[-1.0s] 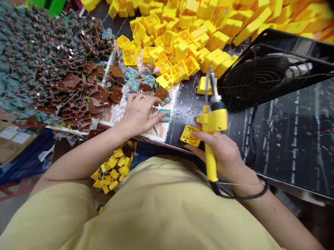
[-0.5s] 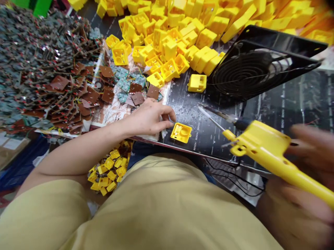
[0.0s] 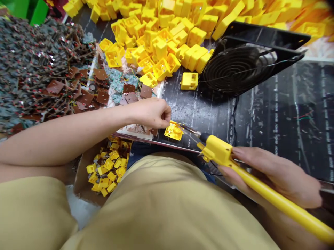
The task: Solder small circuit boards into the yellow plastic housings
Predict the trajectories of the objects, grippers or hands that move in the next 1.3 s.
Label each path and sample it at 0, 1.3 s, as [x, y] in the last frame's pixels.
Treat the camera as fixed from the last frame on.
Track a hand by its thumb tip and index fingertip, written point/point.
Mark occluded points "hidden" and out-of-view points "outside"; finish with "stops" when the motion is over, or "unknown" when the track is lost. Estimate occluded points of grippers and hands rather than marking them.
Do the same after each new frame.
yellow soldering gun: [218, 151] [235, 129]
left hand: [165, 125]/[165, 127] [153, 114]/[156, 115]
right hand: [223, 170]/[228, 154] [214, 154]/[218, 135]

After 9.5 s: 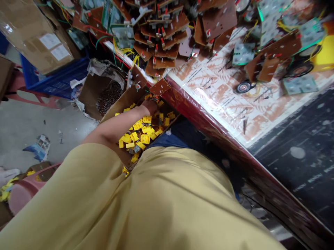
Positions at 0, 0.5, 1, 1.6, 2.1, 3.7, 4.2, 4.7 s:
yellow plastic housing: hidden hidden hidden outside outside [306, 152] stops
small circuit board: hidden [155, 103] [292, 93] hidden hidden hidden hidden [278, 130]
left hand: [158, 114]/[160, 110] [157, 110]/[152, 112] [307, 109]/[295, 103] [303, 120]/[283, 105] [293, 132]/[275, 132] [304, 135]/[294, 137] [303, 135]/[295, 138] [295, 130]/[287, 126]

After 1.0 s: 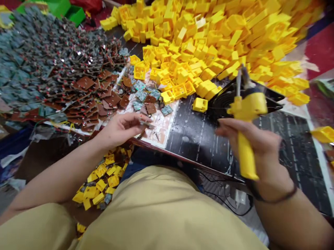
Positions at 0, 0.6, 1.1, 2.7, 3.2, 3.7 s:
yellow soldering gun: hidden [197, 84] [228, 132] [223, 160] [235, 162] [258, 146]
yellow plastic housing: [200, 105] [196, 106] [204, 142] [186, 140] stops
small circuit board: [144, 125] hidden hidden hidden hidden [171, 135]
left hand: [148, 130]/[151, 127] [168, 129]/[164, 124] [171, 135]/[169, 137] [178, 134]/[178, 136] [178, 134]/[178, 136] [174, 133]/[174, 132]

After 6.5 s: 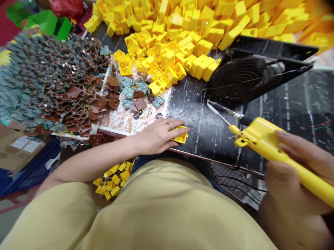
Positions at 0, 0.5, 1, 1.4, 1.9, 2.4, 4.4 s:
yellow soldering gun: [259, 138] [244, 132] [244, 113] [197, 115] [212, 111] [215, 113] [227, 164]
yellow plastic housing: [157, 87] [158, 87] [181, 118] [174, 132] [183, 128] [184, 131] [183, 136]
left hand: [176, 141]/[185, 128] [165, 93]/[159, 81] [181, 124]/[184, 110] [157, 86]/[153, 87] unknown
right hand: [264, 157]/[284, 135] [236, 143]/[265, 131] [210, 140]/[212, 128] [182, 141]/[183, 130] [186, 138]/[190, 124] [187, 141]/[191, 125] [231, 181]/[236, 174]

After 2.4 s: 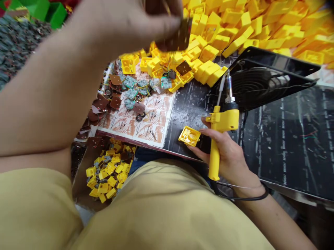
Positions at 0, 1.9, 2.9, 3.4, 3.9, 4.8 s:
yellow soldering gun: [224, 121] [238, 173] hidden hidden [217, 128] [236, 162]
right hand: [192, 146]/[200, 131] [241, 190]/[248, 184] unknown

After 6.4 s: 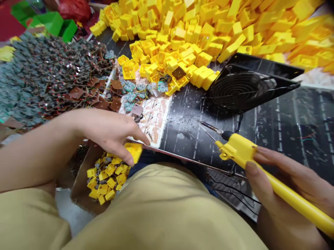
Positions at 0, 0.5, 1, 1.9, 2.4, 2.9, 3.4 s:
yellow soldering gun: hidden hidden [253, 137] [215, 127] [216, 123] [215, 120] [222, 130]
yellow plastic housing: [172, 87] [175, 111] [179, 139] [187, 138] [183, 138] [180, 137] [180, 144]
small circuit board: [178, 73] [178, 73] [178, 73] [175, 66] [148, 34] [150, 83] [158, 139]
left hand: [141, 159]/[156, 151] [174, 117]/[167, 118] [173, 146]/[186, 136] [179, 64]/[178, 57] [153, 42]/[158, 43] [146, 95]/[151, 89] [164, 140]/[163, 133]

